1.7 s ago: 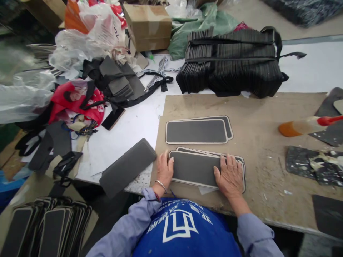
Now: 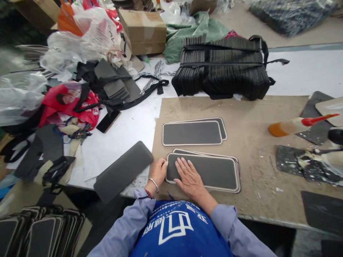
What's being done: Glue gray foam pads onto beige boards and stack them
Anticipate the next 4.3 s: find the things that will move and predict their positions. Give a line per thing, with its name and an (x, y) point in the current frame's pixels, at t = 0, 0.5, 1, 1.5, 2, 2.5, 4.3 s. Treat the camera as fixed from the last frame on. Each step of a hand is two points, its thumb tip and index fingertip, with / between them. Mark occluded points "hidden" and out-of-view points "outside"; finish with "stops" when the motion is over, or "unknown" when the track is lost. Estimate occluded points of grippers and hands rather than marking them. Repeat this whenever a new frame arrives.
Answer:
gray foam pad on beige board: (201, 172) (200, 171) (198, 172) (198, 172) (198, 170) (198, 170) (186, 154)
left hand: (167, 163)/(167, 167) (166, 164)/(167, 168) (168, 164)/(167, 168) (168, 164)/(167, 168) (168, 162)/(169, 163) (171, 163)/(171, 162) (157, 147)/(157, 148)
right hand: (178, 178)/(178, 162) (186, 176)/(190, 162) (204, 177)/(212, 164) (226, 178)/(233, 168) (238, 180)/(236, 174) (234, 174)/(234, 178) (222, 152)/(223, 160)

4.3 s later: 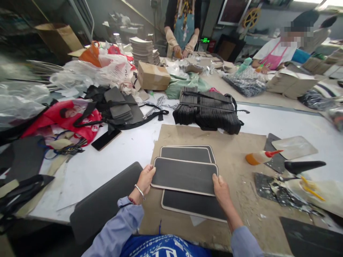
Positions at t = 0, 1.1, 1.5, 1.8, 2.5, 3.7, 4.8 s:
gray foam pad on beige board: (184, 176) (187, 158) (187, 158) (186, 158) (185, 158) (189, 158) (185, 158)
left hand: (159, 168)/(157, 169) (166, 151)/(165, 151) (167, 151)/(166, 152) (167, 151)/(166, 152) (168, 150)/(165, 151) (177, 162)/(177, 151) (177, 161)/(180, 151)
right hand: (215, 176)/(216, 184) (210, 156)/(212, 160) (210, 154)/(211, 160) (205, 154)/(211, 150) (185, 159)/(185, 148) (185, 159)/(185, 150) (195, 162)/(195, 150)

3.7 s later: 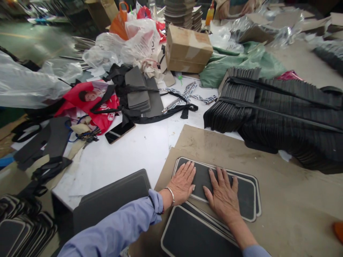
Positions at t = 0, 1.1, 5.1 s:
gray foam pad on beige board: (213, 187) (213, 185) (221, 194)
left hand: (193, 186)/(197, 170) (194, 185)/(201, 173) (189, 250)/(197, 233)
right hand: (206, 186)/(210, 172) (221, 198)/(226, 179) unknown

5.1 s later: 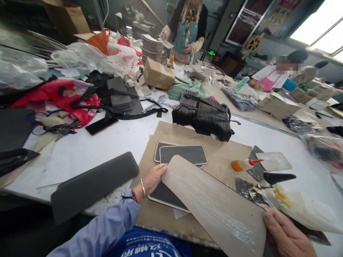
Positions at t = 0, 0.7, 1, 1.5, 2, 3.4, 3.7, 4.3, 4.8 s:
beige board: (212, 203) (187, 194) (184, 192) stops
gray foam pad: (95, 186) (95, 186) (106, 177) (115, 176) (104, 201) (173, 192) (173, 192) (179, 193) (179, 193)
left hand: (169, 166)/(172, 166) (144, 186)/(143, 189) (103, 194)/(105, 188) (95, 196)/(100, 197) (55, 201)/(56, 185) (151, 185)/(152, 188) (151, 185)/(152, 189) (148, 187)/(150, 190) (147, 187)/(149, 190)
right hand: (254, 209)/(248, 207) (208, 190)/(208, 190) (155, 180)/(154, 181) (124, 173)/(125, 179) (115, 188)/(106, 184) (208, 196)/(208, 203) (207, 196)/(208, 203) (205, 196)/(207, 203) (204, 196)/(206, 203)

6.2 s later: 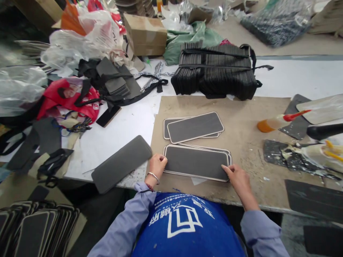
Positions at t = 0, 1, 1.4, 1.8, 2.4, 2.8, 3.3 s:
left hand: (164, 159)/(165, 162) (164, 158)/(165, 161) (165, 158)/(165, 160) (166, 158)/(165, 160) (162, 156)/(164, 158) (194, 171)/(195, 160) (195, 169)/(199, 158)
right hand: (223, 166)/(227, 172) (223, 166)/(226, 172) (223, 166)/(225, 172) (223, 167)/(226, 172) (224, 167)/(226, 173) (223, 166)/(227, 173) (224, 164)/(229, 165)

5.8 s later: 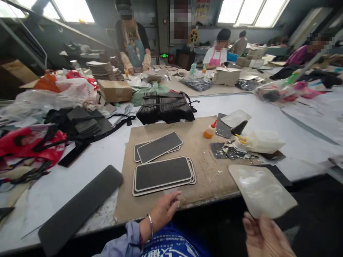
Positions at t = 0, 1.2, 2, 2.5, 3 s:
gray foam pad: (81, 208) (81, 208) (85, 201) (92, 201) (100, 201)
left hand: (178, 203)/(181, 195) (125, 179)/(127, 182) (95, 200)/(101, 197) unknown

